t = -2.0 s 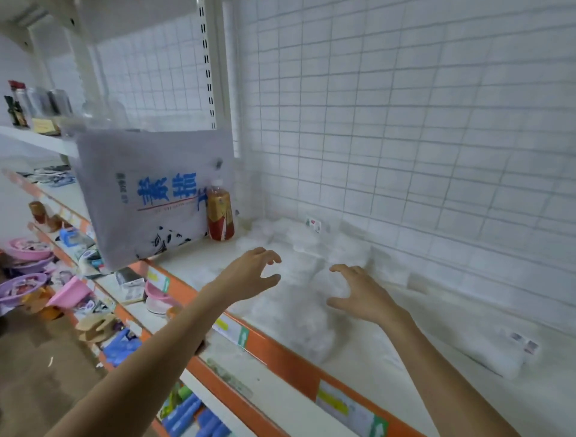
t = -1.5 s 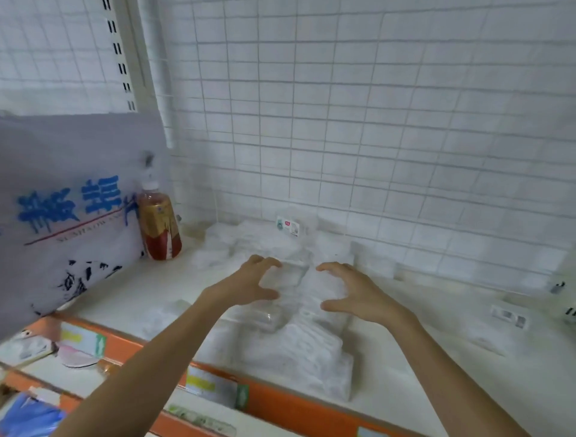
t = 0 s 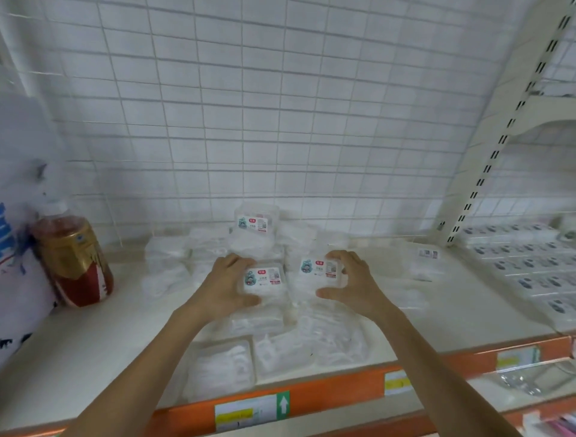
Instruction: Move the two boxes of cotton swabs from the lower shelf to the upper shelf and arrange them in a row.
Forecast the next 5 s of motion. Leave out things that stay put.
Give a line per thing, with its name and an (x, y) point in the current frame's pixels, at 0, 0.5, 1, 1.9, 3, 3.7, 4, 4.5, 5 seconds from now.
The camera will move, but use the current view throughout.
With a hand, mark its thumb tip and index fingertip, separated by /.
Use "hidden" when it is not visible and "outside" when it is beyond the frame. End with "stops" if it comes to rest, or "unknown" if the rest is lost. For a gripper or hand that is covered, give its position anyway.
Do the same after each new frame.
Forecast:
clear cotton swab box: (264, 279) (398, 284) outside (558, 241) (534, 243) stops
clear cotton swab box: (318, 271) (457, 304) outside outside (553, 241) (558, 240) stops
left hand: (264, 299)/(256, 258) (393, 302)/(396, 259) outside (570, 253)/(545, 228) (539, 250)/(516, 231) outside/(568, 243) outside outside outside
right hand: (316, 292)/(325, 256) (466, 330)/(476, 283) outside outside (568, 248)/(557, 234) outside outside outside outside/(556, 367)

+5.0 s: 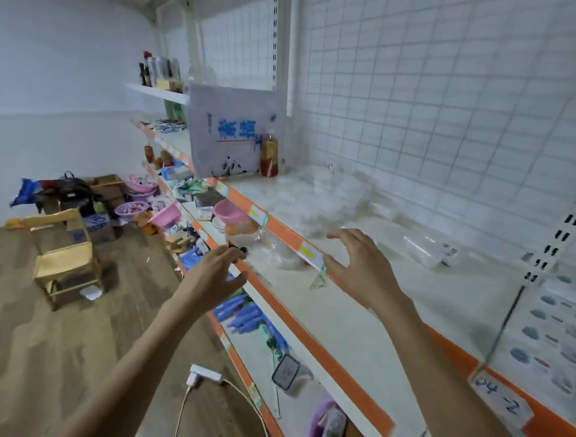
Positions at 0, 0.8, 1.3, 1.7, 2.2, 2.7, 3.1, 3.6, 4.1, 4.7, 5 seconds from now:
clear cotton swab box: hidden (314, 169) (314, 169) (318, 166) (322, 174) (345, 186) (388, 256) (522, 436) outside outside (540, 280)
clear cotton swab box: hidden (352, 184) (352, 184) (353, 183) (361, 184) (375, 214) (410, 324) outside outside outside outside
left hand: (247, 266)/(246, 250) (301, 176)/(305, 164) (313, 179)/(326, 166) (321, 164)/(325, 160) (316, 182)/(327, 166) (337, 196)/(357, 176) (368, 260)/(410, 243) (480, 436)/(547, 406) outside (574, 306)/(573, 268) (535, 294)/(527, 259)
right hand: (327, 251)/(326, 232) (342, 180)/(354, 168) (339, 185)/(352, 176) (356, 166)/(357, 175) (346, 188)/(367, 175) (354, 217)/(385, 203) (378, 319)/(431, 313) outside outside outside outside

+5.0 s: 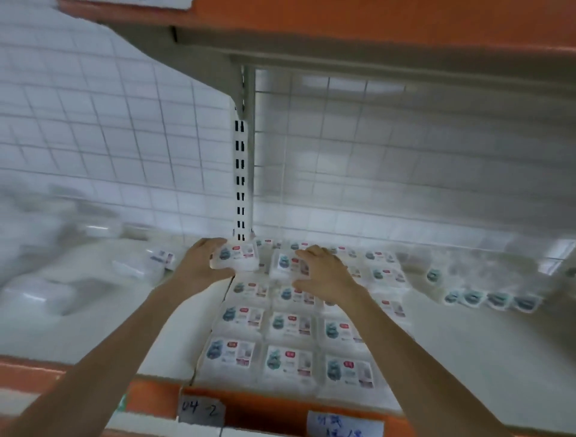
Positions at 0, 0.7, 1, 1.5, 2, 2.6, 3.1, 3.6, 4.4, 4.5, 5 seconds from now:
clear cotton swab box: (237, 256) (260, 264) stops
left hand: (234, 271)/(226, 240) (257, 275)/(252, 251) (262, 276)/(253, 245) (255, 374)/(258, 349) outside outside outside outside outside outside outside
right hand: (294, 279)/(295, 246) (308, 277)/(305, 260) (308, 279)/(309, 257) (341, 410)/(341, 378) outside outside outside outside (22, 238)/(36, 212) (13, 234)/(31, 211) (20, 210)/(36, 212)

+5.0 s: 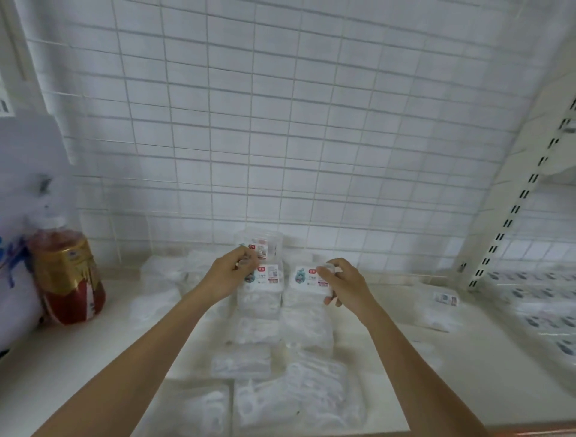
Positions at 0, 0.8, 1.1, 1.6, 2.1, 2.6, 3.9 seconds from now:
clear cotton swab box: (264, 276) (263, 277) (267, 281) (464, 382) outside outside outside
clear cotton swab box: (311, 279) (317, 282) (338, 294) outside outside outside outside
left hand: (258, 259)/(260, 262) (263, 294)/(262, 260) (266, 296)/(263, 257) (438, 395)/(449, 338) outside outside outside
right hand: (317, 268)/(321, 268) (311, 301)/(327, 266) (338, 312)/(345, 271) outside outside outside outside

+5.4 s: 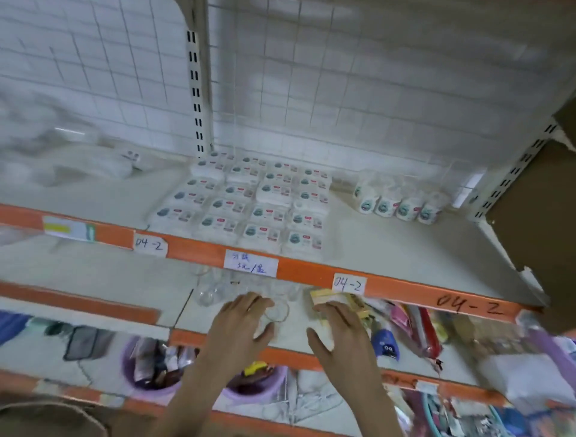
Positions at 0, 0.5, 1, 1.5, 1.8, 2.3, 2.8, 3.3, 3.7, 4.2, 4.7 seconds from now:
left hand: (271, 323)/(274, 309) outside outside outside outside outside outside outside outside outside outside
right hand: (310, 327)/(310, 311) (157, 434)/(161, 386) outside outside outside outside outside outside outside outside outside

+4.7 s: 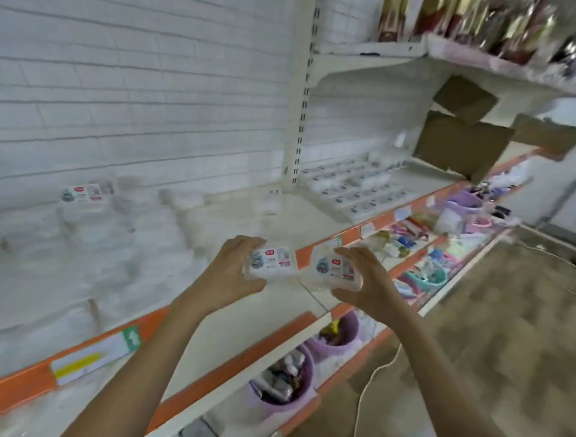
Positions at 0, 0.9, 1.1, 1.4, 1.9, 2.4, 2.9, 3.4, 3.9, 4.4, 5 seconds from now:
clear cotton swab box: (271, 262) (426, 255) (420, 219) (387, 184) (334, 179) (332, 186) (334, 185) (344, 184) (344, 184) hidden hidden
clear cotton swab box: (336, 268) (464, 274) (452, 239) (414, 196) (350, 179) (348, 182) (354, 179) (360, 179) (360, 179) hidden hidden
left hand: (265, 281)/(262, 241) (425, 263)/(421, 235) (421, 228)/(413, 204) (388, 193)/(378, 172) (334, 189)/(322, 173) (332, 196)/(320, 176) (339, 192)/(319, 175) (392, 230)/(378, 229) (443, 322)/(431, 318) outside outside
right hand: (327, 288)/(329, 248) (459, 288)/(464, 259) (448, 252)/(450, 228) (414, 209)/(410, 187) (354, 185)/(343, 168) (354, 185)/(345, 176) (362, 182)/(353, 170) (412, 225)/(400, 221) (448, 281)/(423, 284) (428, 369)/(403, 370) (283, 397)/(252, 395)

